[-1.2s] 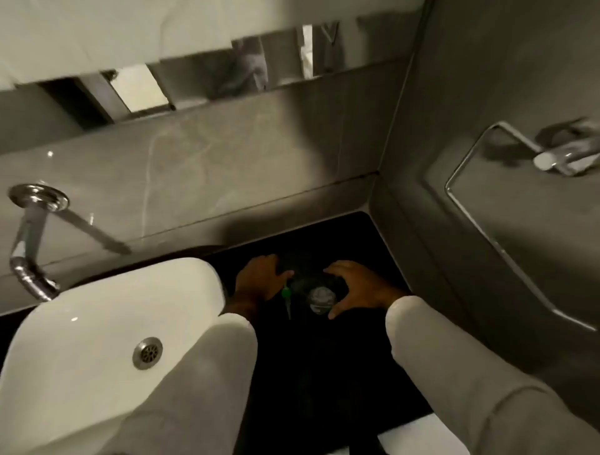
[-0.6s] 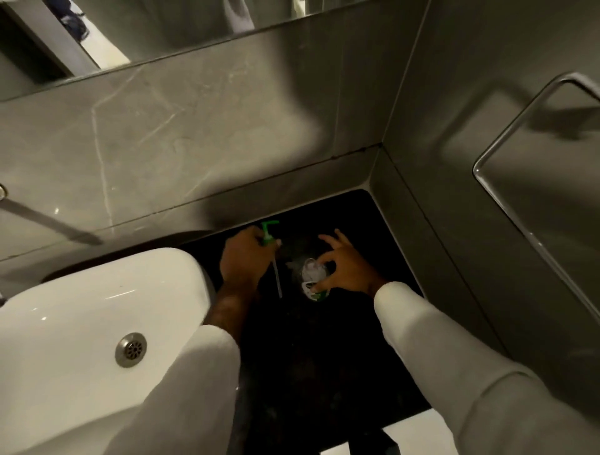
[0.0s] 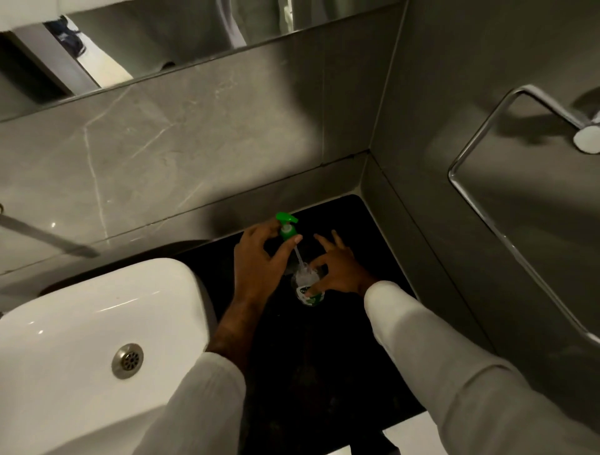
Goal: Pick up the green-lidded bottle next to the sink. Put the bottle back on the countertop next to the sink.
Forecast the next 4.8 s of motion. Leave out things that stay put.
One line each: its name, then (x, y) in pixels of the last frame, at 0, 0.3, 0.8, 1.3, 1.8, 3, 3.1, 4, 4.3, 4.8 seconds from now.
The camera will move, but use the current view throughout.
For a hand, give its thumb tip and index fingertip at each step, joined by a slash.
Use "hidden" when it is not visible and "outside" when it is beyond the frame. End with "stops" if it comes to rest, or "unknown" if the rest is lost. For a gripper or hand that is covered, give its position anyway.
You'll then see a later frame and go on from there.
green pump lid with tube: (289, 232) (302, 255) (306, 264) (304, 262) (309, 263) (305, 263) (305, 264) (301, 261) stops
left hand: (299, 236)/(288, 221) (307, 264)/(305, 252) (312, 273)/(306, 268) (304, 273)/(298, 249) (308, 273)/(299, 249) (307, 276)/(300, 262) (306, 277)/(301, 263) (306, 271)/(299, 270) (304, 272)/(298, 259) (310, 253)/(305, 244)
right hand: (308, 293)/(308, 276) (309, 292)/(310, 274) (310, 292)/(312, 261) (308, 291)/(313, 276) (308, 290)/(313, 270) (308, 290)/(310, 273) (308, 292)/(309, 274) (305, 290)/(309, 276) (303, 288)/(306, 269) (303, 289)/(304, 267)

